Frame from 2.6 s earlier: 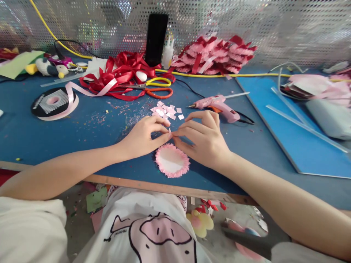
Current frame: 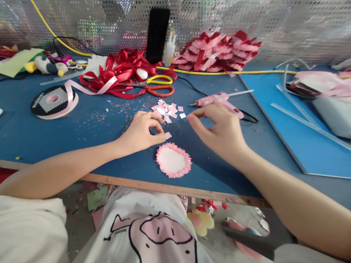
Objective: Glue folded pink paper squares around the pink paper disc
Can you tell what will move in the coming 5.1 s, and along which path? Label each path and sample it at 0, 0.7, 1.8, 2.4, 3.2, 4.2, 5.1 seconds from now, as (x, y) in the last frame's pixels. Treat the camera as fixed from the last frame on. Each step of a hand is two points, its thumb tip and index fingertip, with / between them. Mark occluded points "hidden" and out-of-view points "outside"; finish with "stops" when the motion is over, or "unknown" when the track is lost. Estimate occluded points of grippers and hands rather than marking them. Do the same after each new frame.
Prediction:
small pink paper square: (168, 135) (166, 136) (165, 135) (165, 135) (166, 135) (173, 128) (173, 132)
pink hot glue gun: (219, 99) (208, 95) (187, 109) (187, 109) (196, 106) (201, 106) (201, 106)
left hand: (162, 136)/(159, 138) (160, 135)/(159, 138) (160, 133)/(157, 137) (159, 133)/(158, 136) (160, 134)/(158, 137) (166, 129)/(166, 131) (173, 132)/(168, 137)
right hand: (189, 116)/(189, 120) (207, 110)/(216, 105) (187, 120)/(195, 117) (190, 118)/(198, 117) (198, 111)/(195, 101) (178, 127)/(177, 131) (176, 135)/(174, 131)

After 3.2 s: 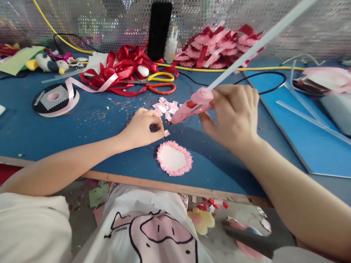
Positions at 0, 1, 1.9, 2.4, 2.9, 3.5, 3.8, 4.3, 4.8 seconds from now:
small pink paper square: (167, 133) (175, 126) (174, 130) (178, 128) (181, 129) (181, 130) (181, 130) (178, 132) (174, 134)
left hand: (161, 132)/(159, 135) (167, 127)/(167, 129) (175, 130)/(169, 135) (168, 131)/(173, 129) (179, 135)/(178, 131) (179, 134)/(178, 131) (178, 132)/(177, 131) (173, 129)/(173, 133) (167, 131)/(171, 135)
right hand: (200, 108)/(197, 98) (179, 125)/(178, 129) (177, 133)/(175, 129) (182, 128)/(179, 129) (182, 131)/(180, 133) (182, 130)/(179, 133) (181, 131)/(179, 133) (179, 131)/(179, 134) (176, 134)/(178, 135)

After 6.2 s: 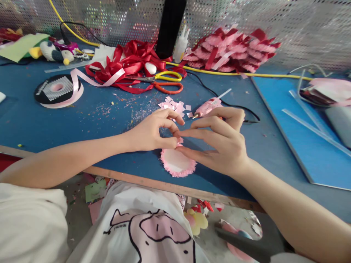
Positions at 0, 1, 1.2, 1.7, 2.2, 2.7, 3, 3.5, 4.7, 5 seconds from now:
small pink paper square: (180, 140) (183, 134) (182, 136) (183, 137) (184, 135) (183, 132) stops
left hand: (174, 141)/(174, 144) (180, 137)/(178, 137) (180, 138)/(177, 138) (178, 139)/(177, 140) (180, 137)/(180, 138) (179, 134)/(177, 137) (178, 135)/(174, 138) (180, 136)/(177, 137) stops
right hand: (176, 143)/(180, 134) (185, 132)/(187, 133) (183, 135)/(184, 135) (179, 141)/(181, 132) (187, 131)/(187, 134) (188, 134)/(191, 130) (198, 127)/(200, 128) (195, 127)/(202, 126) (196, 126)/(198, 130) (190, 128)/(197, 128)

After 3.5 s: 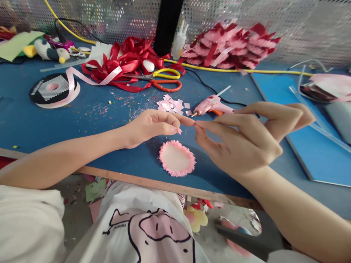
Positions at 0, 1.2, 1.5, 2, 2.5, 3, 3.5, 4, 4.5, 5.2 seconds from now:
small pink paper square: (179, 131) (179, 133) (179, 131) (179, 132) (179, 134) (179, 132) (180, 137) (179, 130) (177, 126) (176, 122)
left hand: (178, 135)/(175, 136) (176, 136)/(174, 138) (177, 135)/(176, 137) (178, 135)/(175, 137) (178, 137)/(173, 139) (178, 135)/(175, 137) (177, 139)/(172, 141) (175, 133)/(175, 136) (176, 130)/(175, 130) (176, 125)/(176, 126)
right hand: (193, 126)/(200, 125) (195, 124)/(196, 128) (188, 126)/(195, 126) (187, 125)/(195, 129) (191, 126)/(193, 130) (190, 126)/(192, 129) (189, 124)/(195, 128) (191, 124)/(191, 121) (189, 124)/(192, 121) (201, 121)/(192, 118)

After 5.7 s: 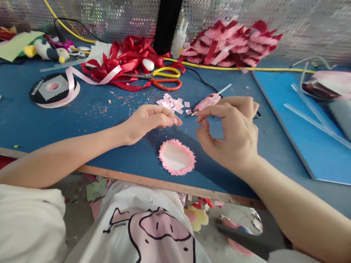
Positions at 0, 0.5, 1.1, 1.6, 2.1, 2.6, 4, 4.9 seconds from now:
left hand: (174, 123)/(174, 126) (174, 126)/(173, 128) (176, 129)/(174, 130) (176, 130)/(175, 132) (178, 131)/(175, 131) (177, 127)/(176, 130) (179, 121)/(174, 124) (181, 115)/(175, 121)
right hand: (204, 119)/(196, 115) (192, 124)/(189, 128) (192, 124)/(191, 128) (194, 119)/(190, 123) (191, 122)/(190, 122) (193, 123)/(187, 124) (194, 122)/(187, 119) (200, 123)/(188, 123)

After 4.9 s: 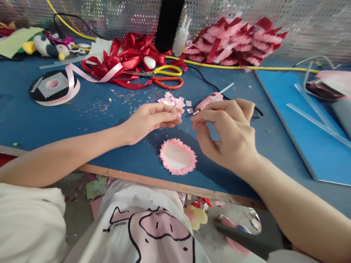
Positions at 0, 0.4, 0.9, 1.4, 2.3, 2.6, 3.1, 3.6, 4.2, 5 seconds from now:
small pink paper square: (179, 115) (180, 120) (182, 129) (181, 131) (180, 130) (180, 130) (173, 109) (174, 118) (170, 110) (171, 124)
pink hot glue gun: (214, 99) (214, 99) (214, 99) (214, 99) (214, 99) (214, 99) (214, 99) (216, 101) (214, 98) (210, 107)
pink frilled paper disc: (178, 156) (178, 156) (178, 156) (178, 156) (178, 156) (178, 156) (176, 150) (176, 147) stops
left hand: (183, 114)/(177, 120) (184, 120)/(176, 123) (182, 131)/(179, 133) (178, 135)/(173, 134) (179, 133)/(171, 132) (179, 133)/(173, 133) (176, 103)/(169, 109) (172, 123)/(169, 123) (171, 108)/(165, 114) (171, 123)/(168, 125)
right hand: (202, 122)/(190, 122) (205, 120)/(190, 120) (192, 125)/(188, 129) (185, 133)/(199, 131) (188, 130)/(186, 129) (191, 126)/(187, 131) (178, 171)/(176, 152) (204, 115)/(223, 115) (205, 111)/(215, 106) (213, 110)/(208, 101)

